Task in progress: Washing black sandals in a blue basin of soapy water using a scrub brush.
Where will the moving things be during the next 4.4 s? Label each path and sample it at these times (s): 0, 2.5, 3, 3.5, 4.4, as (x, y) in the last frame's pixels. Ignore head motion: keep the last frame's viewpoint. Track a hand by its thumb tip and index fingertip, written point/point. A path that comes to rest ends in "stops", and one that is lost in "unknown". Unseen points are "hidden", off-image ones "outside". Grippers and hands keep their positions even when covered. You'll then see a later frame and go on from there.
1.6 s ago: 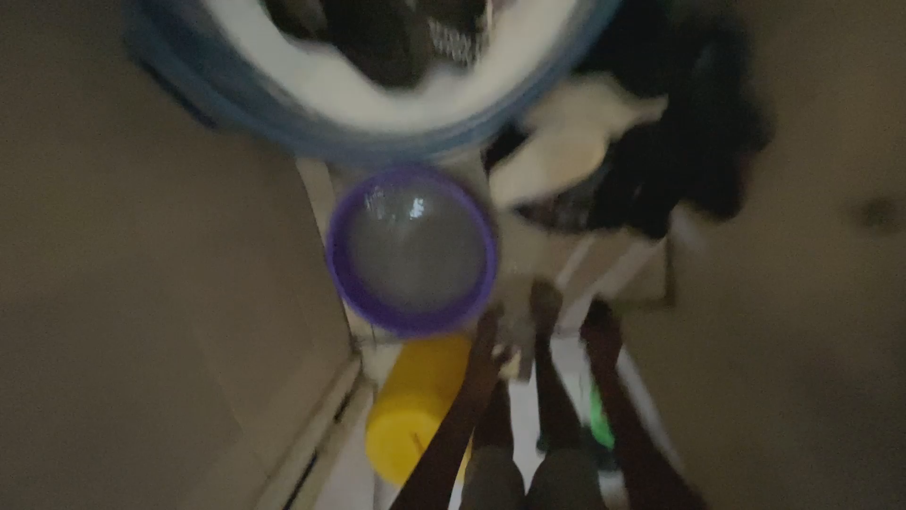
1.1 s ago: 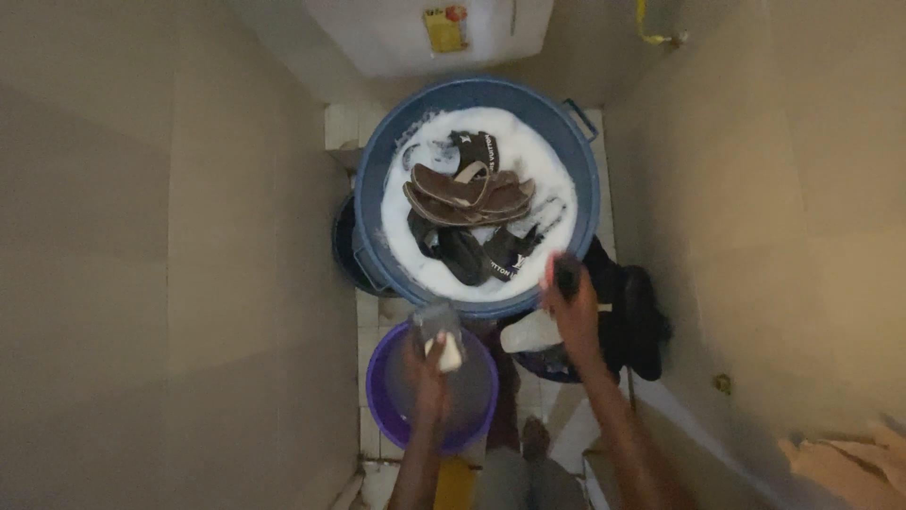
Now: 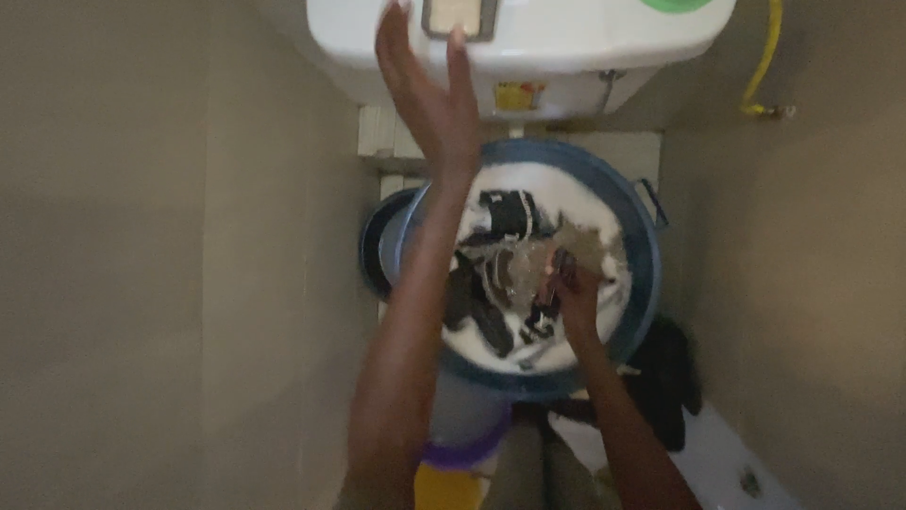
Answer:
red and black scrub brush: (558, 275) (519, 272) (514, 252) hidden hidden
cream bar of soap: (454, 14) hidden hidden (544, 241) (469, 297)
left hand: (455, 43)/(398, 9) (509, 243)/(503, 238) (523, 252)/(510, 238) (553, 287)/(545, 281) (486, 270)/(482, 261)

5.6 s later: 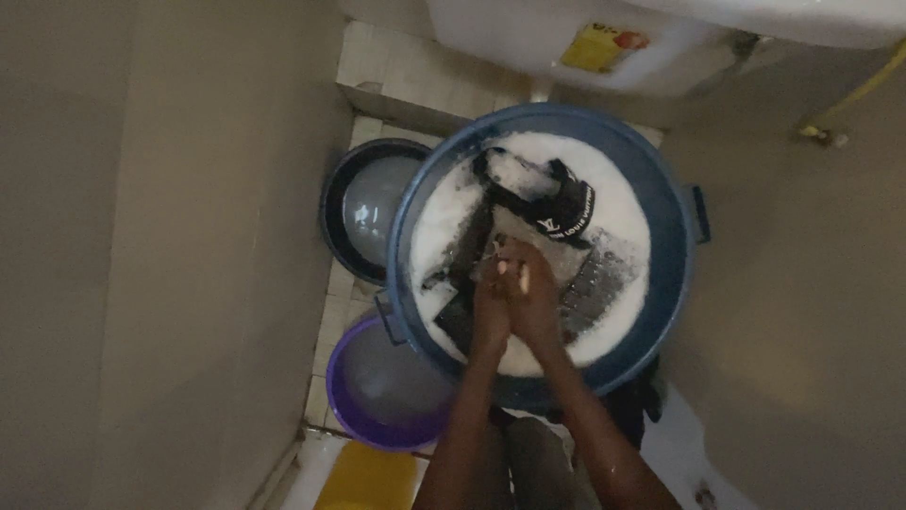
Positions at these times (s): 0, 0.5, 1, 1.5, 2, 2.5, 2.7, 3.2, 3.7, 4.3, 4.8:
red and black scrub brush: (501, 272) (491, 276) (500, 285) (509, 269) (586, 326) (598, 327) (616, 312) (581, 259) (519, 246) (499, 259) (517, 201)
cream bar of soap: (524, 278) (552, 247) hidden hidden hidden hidden hidden hidden hidden hidden hidden
black sandal with white lettering: (538, 193) (538, 193) (538, 193) (538, 193) (530, 209) (555, 225) (567, 233) (530, 220) (473, 267) (472, 248) (471, 228)
left hand: (503, 266)/(503, 255) (475, 242)/(476, 239) (481, 261)/(487, 254) (491, 238)/(500, 233) (575, 227)/(571, 214) (553, 230)/(549, 241) (522, 243)/(544, 213) (497, 212)/(521, 189) (474, 213)/(494, 207) (453, 211)/(482, 216) (422, 196)/(464, 183)
right hand: (503, 256)/(504, 244) (553, 234)/(546, 232) outside (591, 175)/(573, 178) (595, 294)/(586, 290) (635, 297)/(602, 288) (660, 293)/(625, 276) (608, 264)/(601, 234) (508, 236)/(532, 230) (488, 235)/(511, 230) (505, 204)/(521, 213)

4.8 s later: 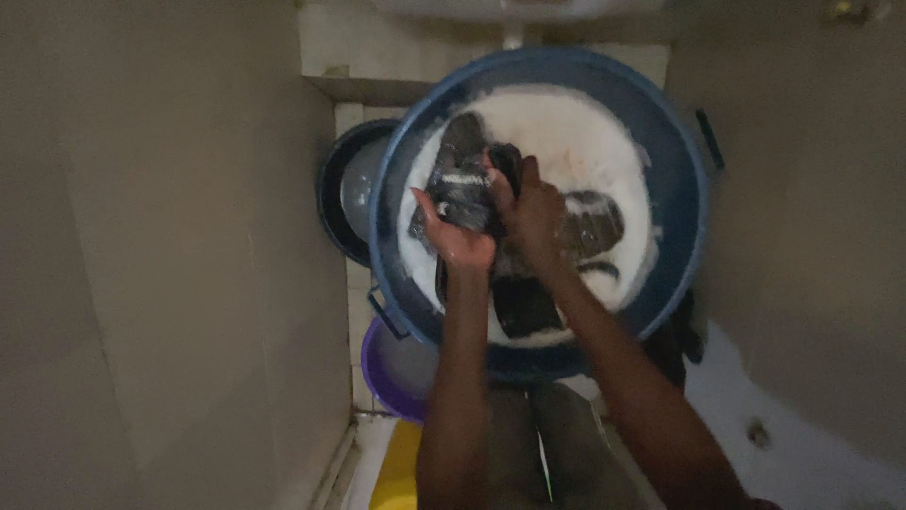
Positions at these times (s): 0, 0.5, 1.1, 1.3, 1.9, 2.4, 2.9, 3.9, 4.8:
red and black scrub brush: (507, 173) (504, 204) (503, 206) (513, 253) (532, 174) (533, 201) (536, 179) (494, 189) (569, 158)
black sandal with white lettering: (464, 210) (466, 210) (476, 240) (478, 228) (465, 243) (478, 251) (482, 229) (490, 197) (504, 259)
left hand: (405, 188)/(448, 164) (402, 201)/(440, 173) (429, 188)/(489, 191) (435, 169)/(477, 175) (544, 232)/(523, 205) (553, 249)/(530, 221) (552, 237)/(537, 207) (425, 170)/(466, 183) (486, 264)/(480, 209)
right hand: (493, 179)/(515, 183) (494, 196)/(512, 200) (486, 205)/(507, 193) (495, 227)/(513, 206) (512, 170)/(524, 168) (513, 216)/(536, 201) (515, 196)/(542, 188) (468, 193)/(491, 171) (537, 187)/(550, 162)

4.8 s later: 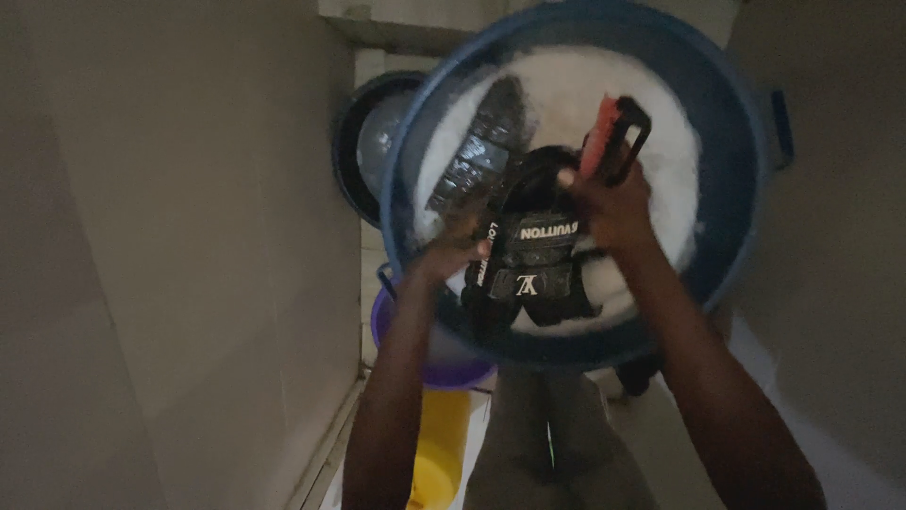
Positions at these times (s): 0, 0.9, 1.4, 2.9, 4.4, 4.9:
red and black scrub brush: (613, 139) (543, 154) (559, 164) (534, 229) (493, 322) (511, 276)
black sandal with white lettering: (527, 248) (502, 227) (508, 233) (511, 220) (453, 271) (476, 251)
left hand: (506, 249)/(505, 186) (531, 224)/(504, 158) (477, 238)/(471, 204) (469, 182)/(480, 186) (378, 270)/(450, 213) (425, 234)/(453, 200)
right hand: (572, 170)/(590, 141) (526, 179)/(536, 150) (545, 153)/(532, 143) (497, 248)/(513, 236) (485, 338)/(476, 297) (485, 295)/(499, 274)

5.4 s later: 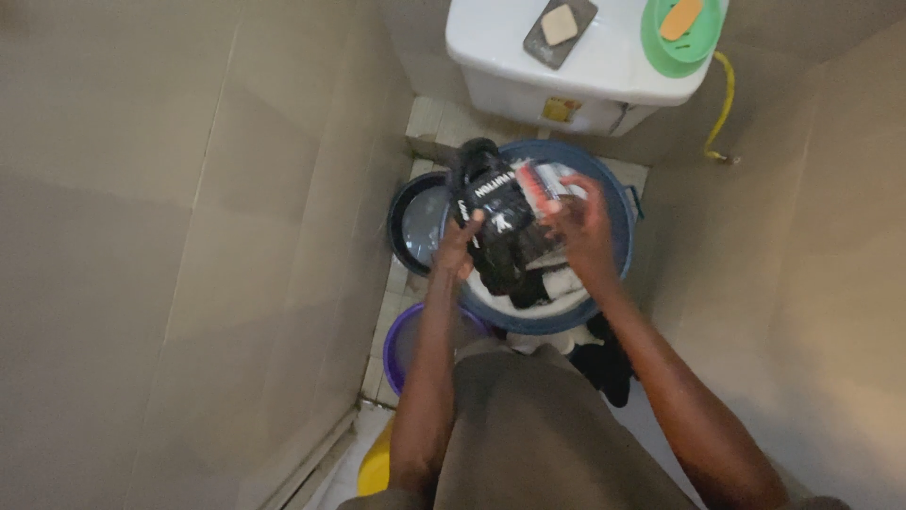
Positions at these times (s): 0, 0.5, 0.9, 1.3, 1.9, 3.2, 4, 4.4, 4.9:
red and black scrub brush: (545, 191) (505, 186) (515, 175) (514, 173) (518, 180) (526, 162) (503, 215) (504, 203) (511, 177)
black sandal with white lettering: (491, 213) (513, 214) (504, 216) (500, 219) (497, 227) (514, 226) (464, 214) (468, 213) (475, 202)
left hand: (486, 205)/(480, 192) (509, 203)/(503, 194) (503, 199)/(489, 187) (506, 212)/(495, 195) (499, 211)/(484, 196) (500, 235)/(490, 216) (452, 187)/(448, 184) (452, 175)/(449, 178) (449, 179)/(445, 189)
right hand: (556, 209)/(567, 178) (502, 188)/(518, 161) (511, 180)/(525, 150) (503, 186)/(518, 158) (508, 188)/(523, 158) (524, 172)/(534, 138) (498, 219)/(506, 179) (500, 206)/(508, 172) (510, 186)/(521, 155)

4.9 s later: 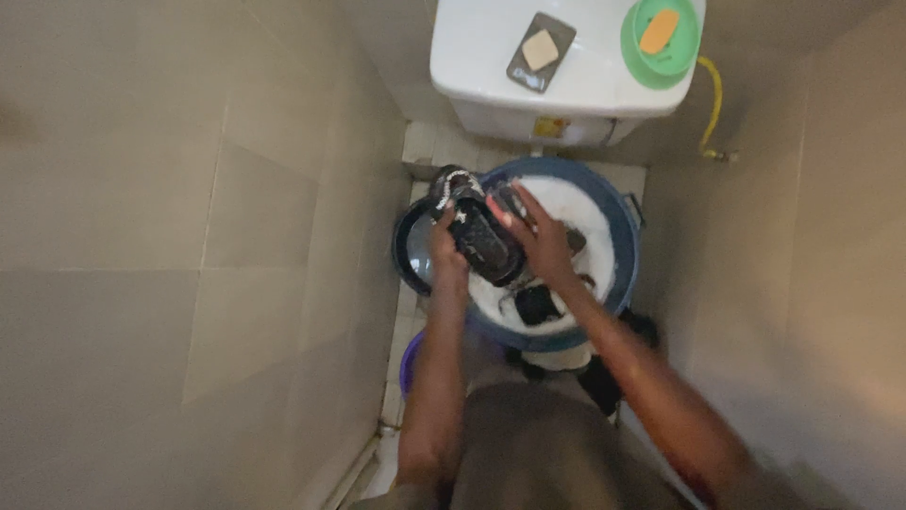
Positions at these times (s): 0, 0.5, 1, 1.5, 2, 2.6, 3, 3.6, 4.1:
red and black scrub brush: (507, 203) (563, 225) (538, 216) (499, 257) (509, 255) (504, 262) (501, 242) (506, 260) (526, 236)
black sandal with white lettering: (474, 224) (464, 219) (493, 298) (488, 299) (486, 305) (483, 301) (485, 303) (489, 310) (492, 302)
left hand: (446, 204)/(444, 213) (417, 251)/(431, 232) (472, 260)/(490, 257) (480, 241)/(487, 241) (483, 238)/(493, 238) (485, 234)/(485, 242) (517, 263)/(494, 233) (518, 276)/(490, 236) (514, 283)/(500, 257)
right hand: (507, 212)/(516, 180) (533, 221)/(552, 221) (506, 227)/(524, 219) (489, 259)/(502, 245) (496, 271)/(506, 248) (500, 269)/(512, 255) (488, 253)/(501, 237) (502, 253)/(516, 249) (517, 236)/(524, 232)

